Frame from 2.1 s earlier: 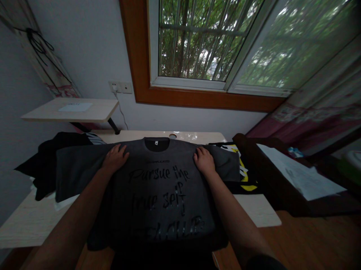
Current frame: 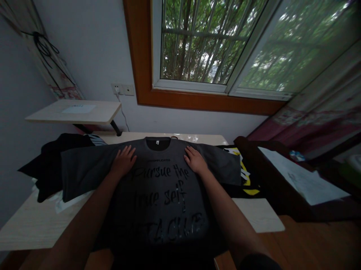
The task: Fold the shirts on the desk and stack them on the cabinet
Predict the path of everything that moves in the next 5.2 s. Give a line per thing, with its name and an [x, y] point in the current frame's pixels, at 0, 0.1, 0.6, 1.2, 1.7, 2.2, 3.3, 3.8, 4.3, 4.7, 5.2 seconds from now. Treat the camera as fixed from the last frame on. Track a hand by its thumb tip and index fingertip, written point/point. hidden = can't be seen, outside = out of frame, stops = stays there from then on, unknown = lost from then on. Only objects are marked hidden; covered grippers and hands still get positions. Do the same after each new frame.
left hand: [135, 156]/[135, 149] [132, 160]/[133, 152] [132, 165]/[135, 157] [132, 160]/[133, 150] [138, 162]/[138, 156] [124, 170]/[127, 163] [136, 170]/[136, 159] [133, 171]/[132, 159] stops
right hand: [185, 156]/[185, 149] [187, 158]/[187, 151] [190, 162]/[189, 154] [193, 159]/[192, 151] [182, 164]/[183, 157] [194, 164]/[192, 157] [189, 167]/[186, 160] [219, 159]/[219, 152] [229, 163]/[236, 158] [227, 158]/[224, 151] [192, 172]/[183, 162]

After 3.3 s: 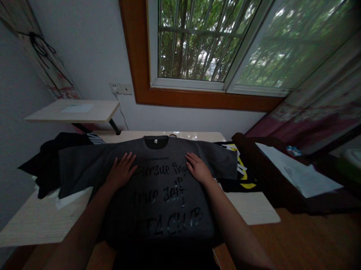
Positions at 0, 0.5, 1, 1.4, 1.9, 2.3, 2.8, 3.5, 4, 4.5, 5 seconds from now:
right hand: [188, 163]/[185, 156] [217, 155]/[217, 148] [227, 159]/[234, 154] [224, 154]/[221, 147] [190, 168]/[181, 159] [201, 171]/[195, 164] [205, 180]/[198, 168] [202, 181]/[196, 175] [201, 181]/[195, 173] [206, 181]/[199, 175] [196, 170]/[193, 162]

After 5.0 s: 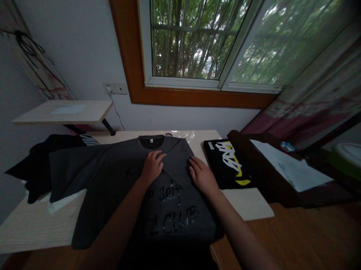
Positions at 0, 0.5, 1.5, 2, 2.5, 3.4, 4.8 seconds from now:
left hand: [161, 162]/[166, 155] [170, 167]/[172, 158] [166, 173]/[168, 161] [162, 175]/[165, 164] [161, 176]/[164, 163] [158, 173]/[160, 162] [136, 163]/[136, 155]
right hand: [191, 169]/[188, 161] [177, 150]/[180, 143] [190, 175]/[192, 164] [170, 162]/[174, 152] [179, 175]/[181, 164] [178, 166]/[180, 159] [196, 156]/[197, 150]

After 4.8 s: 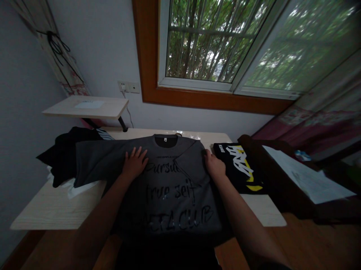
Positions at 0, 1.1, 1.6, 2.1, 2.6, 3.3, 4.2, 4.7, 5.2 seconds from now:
left hand: [147, 159]/[146, 151] [147, 147]/[146, 140] [141, 160]/[139, 151] [140, 162]/[140, 154] [141, 163]/[142, 154] [141, 163]/[143, 155] [140, 164]/[143, 157] [124, 168]/[127, 161] [91, 174]/[83, 173]
right hand: [206, 157]/[207, 152] [193, 151]/[196, 145] [195, 156]/[196, 149] [195, 170]/[195, 161] [176, 163]/[174, 156] [180, 160]/[178, 154] [179, 161]/[178, 155] stops

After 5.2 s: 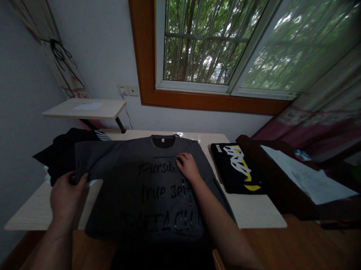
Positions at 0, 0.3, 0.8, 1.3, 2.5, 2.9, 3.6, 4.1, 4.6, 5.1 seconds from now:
left hand: [87, 175]/[79, 174] [93, 166]/[89, 164] [146, 184]/[154, 177] [118, 182]/[121, 170] [110, 181]/[117, 173] [106, 183]/[114, 176] [118, 160]/[120, 159] [130, 148]/[129, 149] [132, 146]/[139, 141] [131, 142]/[136, 140]
right hand: [178, 161]/[176, 157] [178, 161]/[176, 158] [179, 161]/[175, 158] [150, 172]/[148, 163] [146, 167]/[150, 154] [146, 173]/[146, 164] [155, 164]/[152, 157] [155, 165]/[152, 156] [155, 165]/[150, 160] [155, 165]/[149, 161]

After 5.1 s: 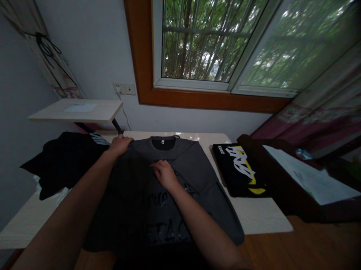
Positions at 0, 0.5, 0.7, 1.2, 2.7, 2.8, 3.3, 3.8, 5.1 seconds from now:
left hand: [129, 145]/[134, 142] [138, 151]/[140, 146] [142, 157]/[142, 148] [144, 153]/[144, 145] [144, 158]/[142, 148] [144, 158]/[142, 148] [142, 159]/[140, 149] [139, 176]/[139, 164] [126, 156]/[128, 151]
right hand: [156, 169]/[149, 165] [158, 168]/[152, 164] [154, 171]/[149, 166] [150, 173]/[147, 168] [155, 170]/[152, 166] [151, 174]/[148, 166] [151, 176]/[148, 169] [152, 190]/[146, 183] [199, 155]/[198, 150]

